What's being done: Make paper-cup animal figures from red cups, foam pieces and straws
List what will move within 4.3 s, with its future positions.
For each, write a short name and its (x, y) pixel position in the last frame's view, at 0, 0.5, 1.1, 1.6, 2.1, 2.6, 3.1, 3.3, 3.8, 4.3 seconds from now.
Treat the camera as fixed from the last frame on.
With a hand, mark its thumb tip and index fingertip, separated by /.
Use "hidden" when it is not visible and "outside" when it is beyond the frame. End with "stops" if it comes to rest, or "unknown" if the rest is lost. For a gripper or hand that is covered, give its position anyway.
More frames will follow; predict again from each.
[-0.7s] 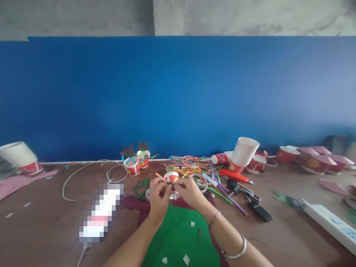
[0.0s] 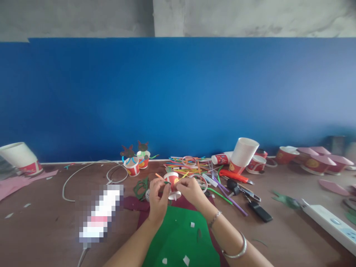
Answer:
red paper cup figure with green foam head and straw arms: (172, 182) (172, 182) (172, 182) (172, 185) (176, 188) (181, 193) stops
small green foam ear piece: (170, 185) (172, 185) (173, 185) (181, 178) (188, 172) (195, 166) (194, 167) (193, 167) (193, 167) (195, 168)
left hand: (168, 185)/(168, 188) (169, 186)/(169, 188) (171, 187)/(172, 188) (174, 188)/(168, 180) (178, 195)/(167, 175) (181, 203)/(175, 177) stops
right hand: (178, 186)/(181, 194) (177, 187)/(178, 194) (177, 187)/(173, 187) (181, 180)/(178, 180) (185, 176)/(185, 177) (195, 167)/(195, 170) (194, 168)/(194, 171) (193, 168)/(193, 171) (191, 170)/(192, 169) (193, 171)/(197, 164)

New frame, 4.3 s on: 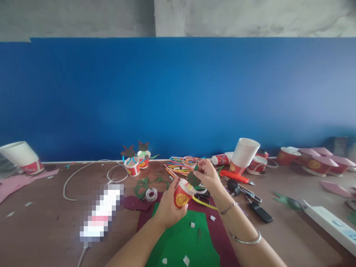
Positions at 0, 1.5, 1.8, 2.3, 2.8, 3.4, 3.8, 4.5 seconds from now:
red paper cup figure with green foam head and straw arms: (183, 194) (170, 182) stops
thin white tape roll: (200, 185) (200, 185) (200, 185) (198, 181) (199, 179) (196, 177) (185, 189) (187, 187)
left hand: (183, 205)/(177, 177) (197, 225)/(193, 218) (210, 260)/(203, 236) (207, 254)/(205, 241) (194, 219)/(196, 214) (187, 205)/(190, 206) (175, 192)/(182, 188) (180, 194)/(182, 187)

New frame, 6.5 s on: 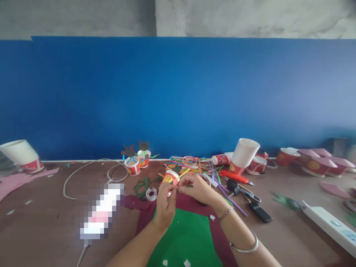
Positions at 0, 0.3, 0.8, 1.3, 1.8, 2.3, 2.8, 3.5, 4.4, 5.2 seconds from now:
left hand: (174, 191)/(178, 191) (169, 188)/(170, 177) (171, 191)/(176, 179) (173, 191)/(177, 180) (172, 191)/(173, 177) (172, 192)/(173, 176) (172, 191)/(170, 176) (167, 185)/(169, 189) (171, 187)/(172, 189) (170, 187)/(171, 189)
right hand: (181, 189)/(180, 191) (181, 187)/(181, 190) (176, 188)/(179, 192) (179, 189)/(180, 193) (175, 184)/(176, 189) (173, 183)/(175, 189) (173, 185)/(174, 190) (178, 183)/(176, 187) (177, 188)/(178, 194) (177, 188)/(175, 195)

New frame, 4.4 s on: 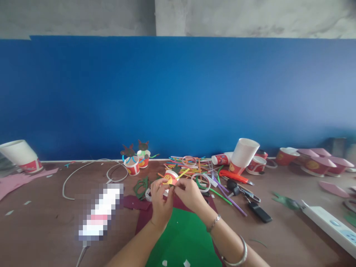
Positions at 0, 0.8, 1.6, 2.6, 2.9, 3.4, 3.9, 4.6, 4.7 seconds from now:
small white glue tube: (211, 180) (211, 180) (211, 180) (211, 180) (211, 180) (211, 180) (211, 176) (187, 187) (188, 187)
right hand: (177, 188)/(177, 194) (176, 188)/(175, 195) (178, 188)/(181, 197) (202, 199)/(198, 205) (199, 207)/(202, 214) (210, 187)/(212, 192) (213, 178)/(215, 179) (194, 187)/(194, 190) (193, 187)/(194, 190)

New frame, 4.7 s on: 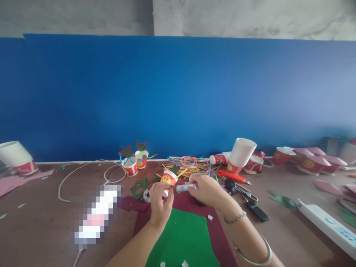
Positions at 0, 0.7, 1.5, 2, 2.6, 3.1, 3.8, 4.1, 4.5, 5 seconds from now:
red paper cup figure with green foam head and straw arms: (169, 180) (169, 180) (169, 180) (168, 181) (179, 184) (178, 185) (179, 187) (179, 189) (163, 182) (166, 180)
small white glue tube: (185, 187) (182, 188) hidden hidden (203, 184) stops
small green foam ear piece: hidden hidden hidden hidden (194, 161) (194, 161) (194, 162) (187, 163) (161, 156) hidden
small green foam ear piece: (171, 187) (171, 187) (178, 189) (187, 182) (193, 174) (199, 167) (197, 167) (192, 166) (167, 157) hidden
left hand: (171, 189)/(172, 190) (171, 189)/(172, 190) (175, 191)/(176, 193) (168, 188)/(160, 177) (176, 193)/(172, 177) (177, 194)/(172, 177) (177, 195)/(174, 179) (179, 197)/(173, 178) (167, 185)/(153, 173) (167, 186)/(158, 175)
right hand: (191, 187)/(192, 190) (190, 187)/(190, 189) (186, 189)/(178, 187) (191, 182)/(187, 185) (202, 166)/(199, 166) (198, 167)/(198, 167) (195, 168)/(199, 164) (192, 167)/(194, 162) (187, 184)/(183, 185) (183, 193)/(177, 189)

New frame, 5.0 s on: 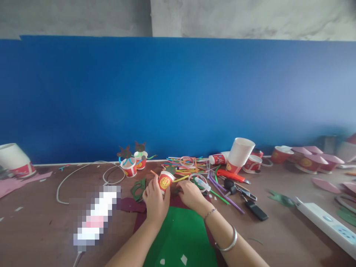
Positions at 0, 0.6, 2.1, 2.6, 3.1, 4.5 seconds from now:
thin white tape roll: (196, 181) (196, 184) (198, 183) (197, 182) (197, 182) (206, 172)
left hand: (166, 187)/(157, 175) (211, 266)/(216, 229) (185, 194)/(181, 200) (183, 193)/(179, 197) (185, 199)/(181, 199) (179, 188)/(182, 193)
right hand: (182, 193)/(177, 189) (194, 180)/(188, 182) (201, 186)/(197, 181) (202, 187)/(197, 185) (199, 188)/(194, 187) (205, 184)/(202, 182)

